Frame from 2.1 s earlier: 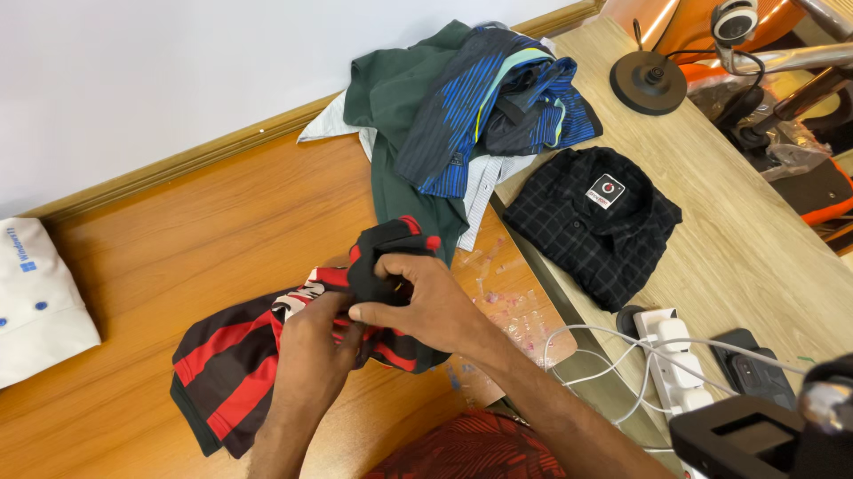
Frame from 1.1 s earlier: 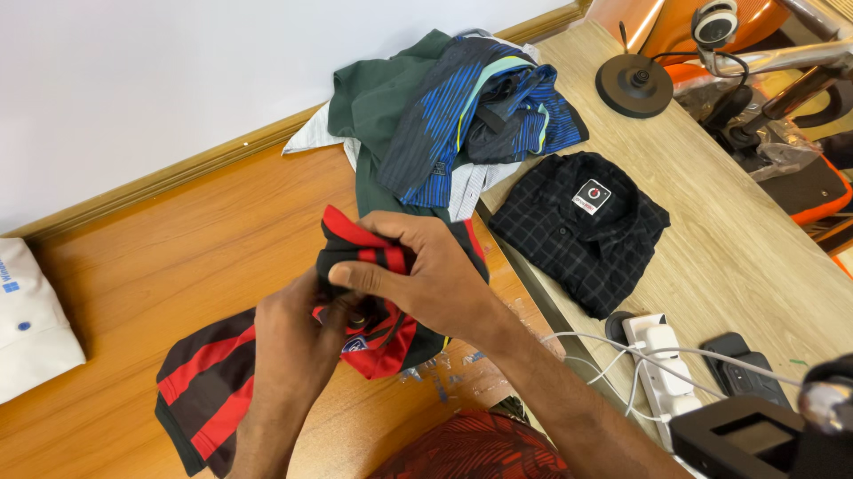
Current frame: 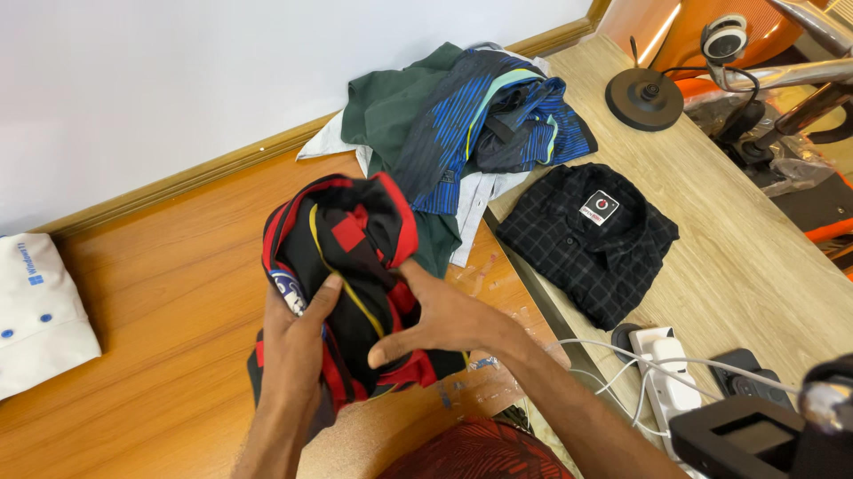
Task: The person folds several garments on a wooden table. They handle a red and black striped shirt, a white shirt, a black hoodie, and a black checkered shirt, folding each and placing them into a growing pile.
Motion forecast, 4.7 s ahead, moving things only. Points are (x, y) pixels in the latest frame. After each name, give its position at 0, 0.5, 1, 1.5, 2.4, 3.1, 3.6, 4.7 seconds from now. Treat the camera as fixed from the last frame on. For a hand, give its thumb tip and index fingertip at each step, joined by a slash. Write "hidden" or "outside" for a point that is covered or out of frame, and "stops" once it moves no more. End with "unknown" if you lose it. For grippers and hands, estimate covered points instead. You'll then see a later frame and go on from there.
red and black striped shirt: (349, 286) (425, 256) (471, 143) (486, 135) stops
white polo shirt with blue trim: (40, 314) (40, 314) (40, 314) (40, 314) (40, 314) outside (168, 383) (208, 400)
left hand: (335, 277)/(319, 249) (386, 348)/(355, 303) (253, 409)/(241, 404) (174, 461)/(147, 447) (38, 389)/outside (122, 349)/(133, 365) (297, 364)/(304, 380) (343, 364)/(322, 354)
right hand: (375, 358)/(373, 258) (450, 180)/(451, 154) (408, 269)/(411, 249) (392, 385)/(391, 329) (399, 243)/(412, 216) (369, 373)/(379, 338) (293, 353)/(305, 366) (337, 369)/(329, 351)

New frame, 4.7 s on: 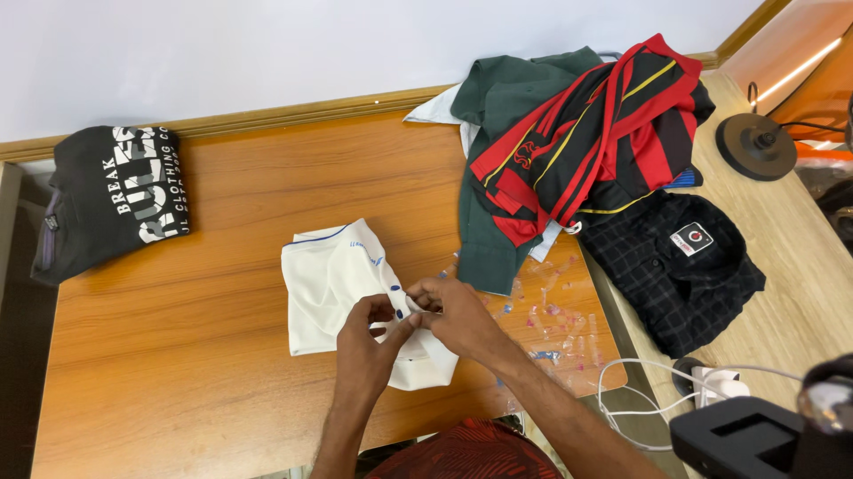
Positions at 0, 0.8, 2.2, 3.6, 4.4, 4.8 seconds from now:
white polo shirt with blue trim: (346, 295) (393, 293) (353, 295) (368, 290) (375, 275) (381, 273)
left hand: (415, 316)/(394, 303) (432, 332)/(423, 338) (347, 314)/(348, 321) (396, 299)/(396, 296) (422, 290)/(415, 290) (423, 286)/(419, 286)
right hand: (409, 318)/(404, 301) (453, 310)/(450, 306) (367, 318)/(362, 308) (405, 305)/(415, 306) (434, 297)/(436, 288) (434, 297)/(437, 291)

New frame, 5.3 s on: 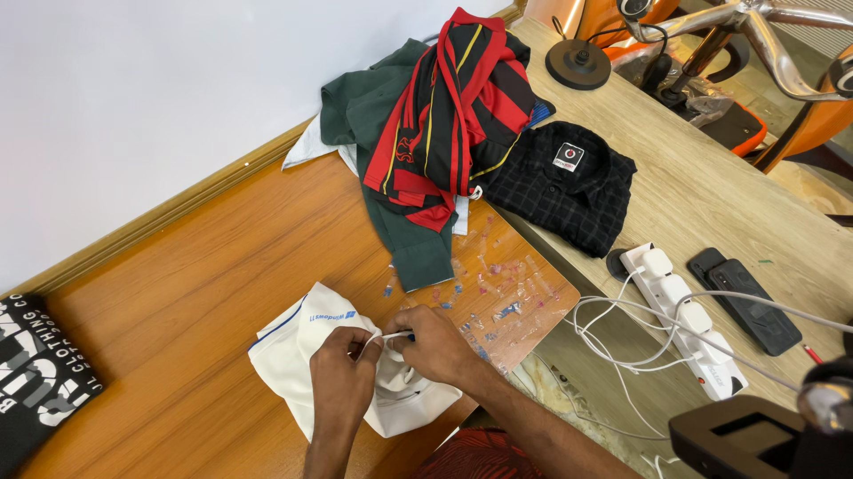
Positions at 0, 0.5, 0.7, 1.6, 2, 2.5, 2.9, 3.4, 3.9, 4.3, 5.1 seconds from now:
white polo shirt with blue trim: (327, 346) (331, 346) (342, 356) (357, 243) (370, 284) (372, 282) (368, 282) (369, 284) (367, 284) (359, 295) (358, 290)
left hand: (377, 339)/(370, 339) (368, 340)/(366, 348) (351, 345)/(346, 339) (325, 287)/(318, 291) (384, 349)/(380, 354) (377, 335)/(375, 341) (382, 334)/(378, 342) (381, 331)/(378, 336) (360, 338)/(360, 346) (339, 349)/(337, 350) (361, 339)/(354, 341)
right hand: (392, 344)/(390, 337) (391, 344)/(386, 336) (392, 337)/(384, 330) (382, 295)/(365, 287) (409, 342)/(396, 343) (386, 351)/(400, 345) (399, 343)/(403, 338) (398, 332)/(393, 321) (384, 336)/(377, 328) (353, 340)/(358, 342) (372, 342)/(371, 330)

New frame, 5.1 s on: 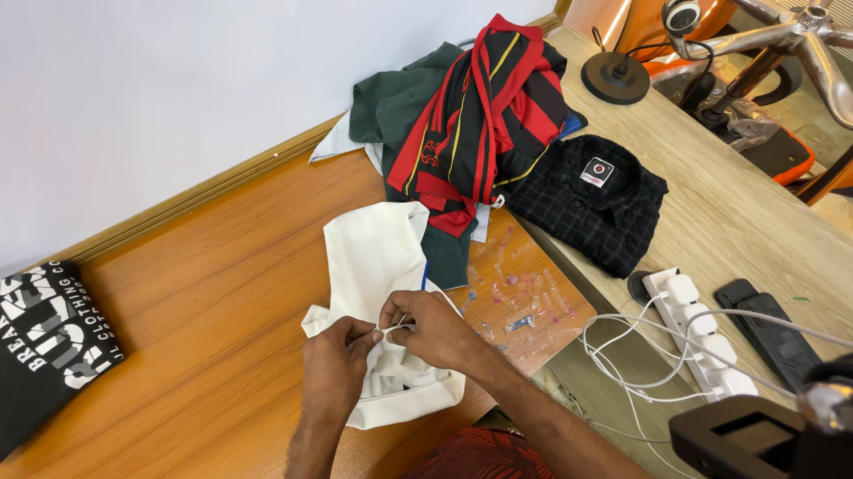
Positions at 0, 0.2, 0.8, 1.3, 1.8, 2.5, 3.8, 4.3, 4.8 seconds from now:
white polo shirt with blue trim: (380, 286) (382, 285) (378, 303) (343, 314) (332, 322) (328, 293) (373, 325) (432, 148) (468, 114)
left hand: (378, 335)/(372, 335) (376, 332)/(372, 329) (363, 340)/(351, 339) (244, 342)/(242, 349) (195, 377)/(224, 383) (325, 392)/(240, 317) (308, 399)/(295, 391) (335, 273)/(306, 245) (316, 393)/(299, 388)
right hand: (389, 338)/(389, 327) (392, 334)/(388, 322) (383, 301)/(382, 296) (419, 280)/(409, 268) (376, 286)/(378, 282) (304, 267)/(292, 257) (437, 195)/(431, 197) (575, 55)/(575, 32) (414, 271)/(413, 254)

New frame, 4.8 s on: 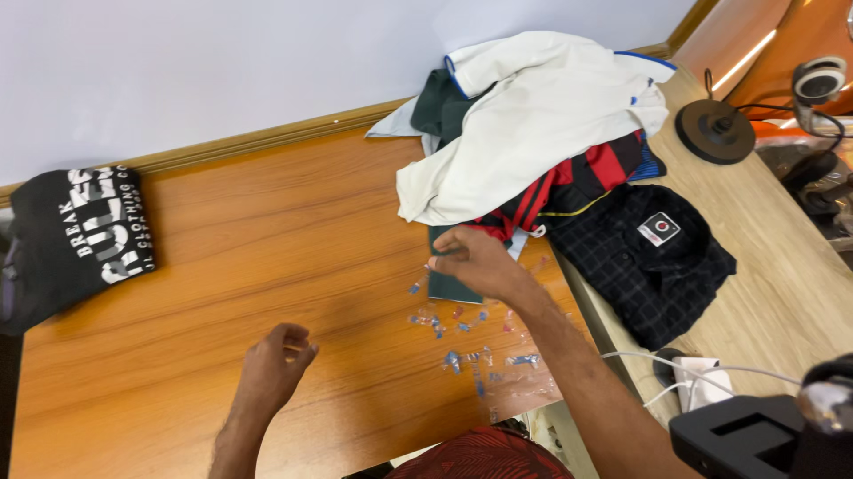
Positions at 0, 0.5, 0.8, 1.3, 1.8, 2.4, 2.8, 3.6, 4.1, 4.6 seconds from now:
black sweatshirt with white lettering: (77, 242) (77, 242) (77, 242) (77, 242) (77, 242) (91, 241) (90, 265) (314, 300) (326, 302) (300, 271)
left hand: (313, 347)/(301, 337) (250, 444)/(233, 420) (190, 418)/(168, 403) (96, 362)/(61, 340) (104, 341)/(96, 323) (148, 323)/(145, 319) (256, 298)/(244, 289) (296, 369)/(243, 327) (268, 349)/(251, 346) (160, 365)/(168, 370)
right hand: (433, 264)/(440, 246) (368, 359)/(370, 321) (363, 383)/(370, 330) (360, 379)/(372, 330) (359, 377)/(375, 334) (361, 376)/(378, 333) (303, 348)/(309, 280) (414, 249)/(400, 264) (408, 312)/(414, 301) (449, 239)/(451, 243)

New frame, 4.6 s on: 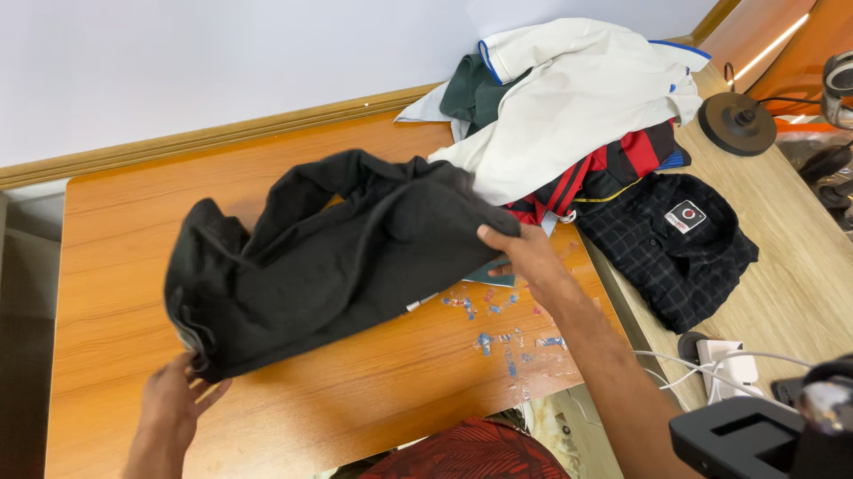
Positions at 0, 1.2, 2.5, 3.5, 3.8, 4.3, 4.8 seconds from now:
black sweatshirt with white lettering: (333, 259) (368, 254) (588, 145) (663, 194) stops
black checkered shirt: (669, 250) (669, 250) (669, 250) (669, 250) (700, 273) (750, 158) (613, 264)
left hand: (189, 352)/(194, 357) (399, 271)/(401, 256) (495, 212)/(459, 166) (480, 290)/(467, 255) (484, 289)/(470, 258) (487, 287)/(476, 256) (451, 252)/(452, 217)
right hand: (482, 229)/(482, 233) (390, 341)/(391, 262) (573, 144)/(590, 93) (613, 282)/(647, 248) (618, 277)/(631, 266) (798, 74)/(816, 76) (435, 249)/(434, 252)

